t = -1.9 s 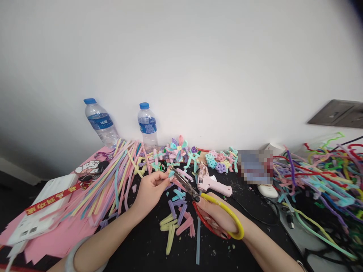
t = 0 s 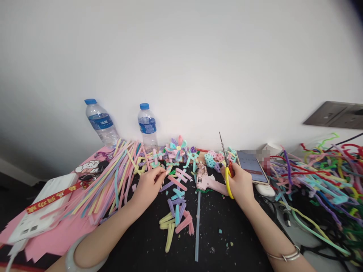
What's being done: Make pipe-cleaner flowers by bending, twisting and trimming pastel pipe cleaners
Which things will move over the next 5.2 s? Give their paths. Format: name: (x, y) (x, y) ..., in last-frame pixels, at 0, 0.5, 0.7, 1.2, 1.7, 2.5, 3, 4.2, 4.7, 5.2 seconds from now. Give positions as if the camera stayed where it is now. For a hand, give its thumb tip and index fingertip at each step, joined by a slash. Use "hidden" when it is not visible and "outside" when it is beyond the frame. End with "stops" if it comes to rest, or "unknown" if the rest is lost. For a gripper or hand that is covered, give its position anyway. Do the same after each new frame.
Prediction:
scissors with red and yellow handles: (227, 168) (227, 168) (227, 168) (227, 162) (219, 159) (216, 161) stops
short purple pipe cleaner: (178, 202) (178, 202) (178, 202) (178, 202) (178, 202) (178, 202) (178, 202) (178, 184) (183, 194) (184, 195)
short purple pipe cleaner: (182, 210) (182, 210) (182, 210) (182, 210) (182, 210) (182, 210) (182, 210) (188, 190) (195, 191) (194, 194)
left hand: (167, 173)/(167, 179) (156, 168)/(160, 164) (155, 168)/(160, 165) (147, 161)/(151, 153) (150, 167)/(149, 168) (150, 168)/(150, 169) (175, 210)/(173, 203) (180, 188)/(180, 187) (184, 197)/(180, 197) (183, 198)/(180, 198)
right hand: (223, 168)/(229, 175) (222, 169)/(229, 176) (222, 169)/(229, 175) (225, 167)/(229, 168) (226, 168)/(223, 158) (226, 169)/(221, 160) (227, 167)/(221, 162) (196, 195)/(187, 192) (198, 193)/(193, 187) (199, 195)/(192, 190)

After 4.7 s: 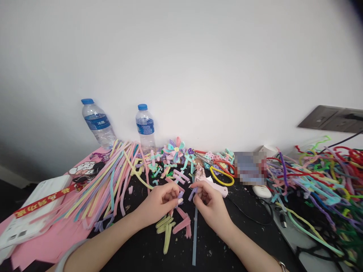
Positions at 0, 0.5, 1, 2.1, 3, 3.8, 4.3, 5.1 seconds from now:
short purple pipe cleaner: (180, 196) (182, 197) (184, 202) (182, 205) (182, 208) (179, 208) (178, 199) (179, 195)
short purple pipe cleaner: (193, 193) (192, 197) (190, 199) (185, 203) (184, 206) (183, 207) (184, 202) (181, 197)
left hand: (182, 200)/(178, 200) (180, 200)/(177, 200) (178, 205)/(177, 207) (181, 204)/(183, 207) (181, 202)/(182, 214) (182, 199)/(184, 205) (181, 191)/(183, 194) (181, 194)/(181, 191)
right hand: (196, 195)/(191, 189) (196, 197)/(190, 192) (195, 198)/(190, 194) (188, 203)/(184, 201) (187, 196)/(189, 201) (189, 198)/(189, 202) (190, 199)/(189, 194) (187, 204)/(185, 203)

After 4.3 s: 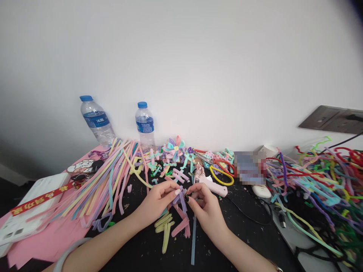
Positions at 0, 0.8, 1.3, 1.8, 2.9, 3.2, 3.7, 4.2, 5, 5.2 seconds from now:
short purple pipe cleaner: (178, 198) (178, 194) (181, 195) (182, 194) (182, 194) (182, 193) (184, 191) (183, 188) (182, 199) (182, 198)
short purple pipe cleaner: (183, 201) (181, 196) (183, 196) (184, 195) (184, 195) (185, 193) (187, 191) (187, 188) (184, 198) (184, 197)
left hand: (180, 190)/(183, 193) (181, 193)/(181, 191) (179, 189)/(179, 192) (179, 190)/(177, 192) (178, 196)/(182, 201) (177, 197)/(181, 200) (176, 196)/(181, 198) (173, 192)/(178, 196) (180, 200)/(181, 204) (181, 201)/(181, 203)
right hand: (189, 198)/(189, 194) (187, 203)/(184, 202) (187, 196)/(189, 195) (187, 194)/(189, 195) (189, 196)/(188, 201) (192, 194)/(191, 200) (194, 194)/(193, 200) (197, 191)/(196, 198) (192, 198)/(190, 203) (192, 198)/(191, 201)

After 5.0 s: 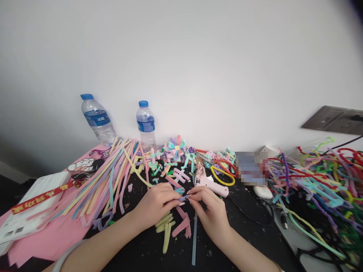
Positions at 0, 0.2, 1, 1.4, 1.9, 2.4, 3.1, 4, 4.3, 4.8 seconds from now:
short purple pipe cleaner: (183, 199) (183, 198) (186, 198) (186, 198) (185, 190) (186, 197) (186, 203) (186, 202) (185, 205) (183, 209)
short purple pipe cleaner: (185, 198) (185, 197) (189, 198) (190, 198) (190, 190) (191, 197) (191, 204) (193, 203) (191, 209) (189, 218)
left hand: (181, 200)/(182, 204) (182, 201)/(182, 203) (183, 198)/(184, 207) (182, 195)/(182, 207) (178, 187)/(176, 203) (182, 195)/(178, 207) (181, 199)/(178, 208) (183, 200)/(180, 208) (182, 202)/(179, 206) (183, 207)/(180, 211)
right hand: (193, 198)/(191, 203) (194, 198)/(192, 202) (195, 194)/(192, 198) (195, 194)/(193, 191) (195, 194)/(199, 186) (193, 197)/(192, 195) (190, 200)/(181, 201) (191, 202)/(189, 205) (189, 204)/(186, 207) (186, 210)/(184, 213)

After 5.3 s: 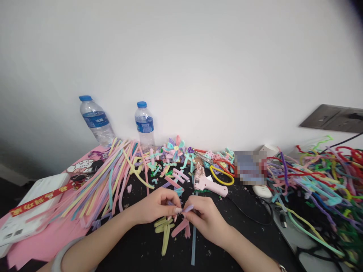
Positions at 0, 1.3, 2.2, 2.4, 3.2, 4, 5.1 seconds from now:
short purple pipe cleaner: (174, 206) (183, 217) (181, 216) (182, 216) (180, 219) (183, 214) (179, 200)
short purple pipe cleaner: (188, 209) (188, 202) (183, 227) (185, 217) (188, 212) (188, 201) (177, 193)
left hand: (182, 212)/(179, 214) (187, 218)/(175, 221) (182, 214)/(176, 216) (182, 216)/(177, 219) (181, 223)/(175, 222) (181, 214)/(177, 224) (184, 198)/(177, 201)
right hand: (184, 210)/(186, 219) (183, 208)/(193, 223) (183, 221)/(181, 213) (185, 213)/(182, 219) (185, 214)/(186, 224) (183, 208)/(194, 216) (188, 208)/(186, 213)

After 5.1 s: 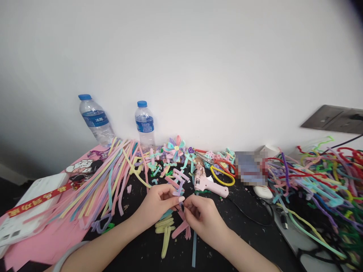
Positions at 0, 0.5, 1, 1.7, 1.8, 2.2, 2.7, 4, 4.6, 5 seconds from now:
short purple pipe cleaner: (180, 201) (179, 202) (181, 205) (181, 219) (181, 221) (182, 228) (183, 223) (181, 204) (185, 206) (184, 207)
short purple pipe cleaner: (178, 193) (175, 191) (175, 190) (182, 204) (183, 205) (182, 206) (181, 204) (186, 193) (186, 192) (178, 199)
left hand: (184, 199)/(178, 202) (183, 194)/(181, 194) (181, 190)/(182, 198) (188, 207)/(183, 216) (190, 210)/(185, 218) (191, 220)/(185, 219) (191, 211)/(185, 214) (184, 193)/(183, 197) (175, 191)/(185, 195) (180, 192)/(182, 194)
right hand: (189, 209)/(187, 214) (191, 204)/(189, 209) (189, 205)/(191, 213) (190, 201)/(193, 206) (191, 201)/(194, 211) (190, 203)/(191, 212) (191, 203)/(191, 211) (189, 197)/(192, 210) stops

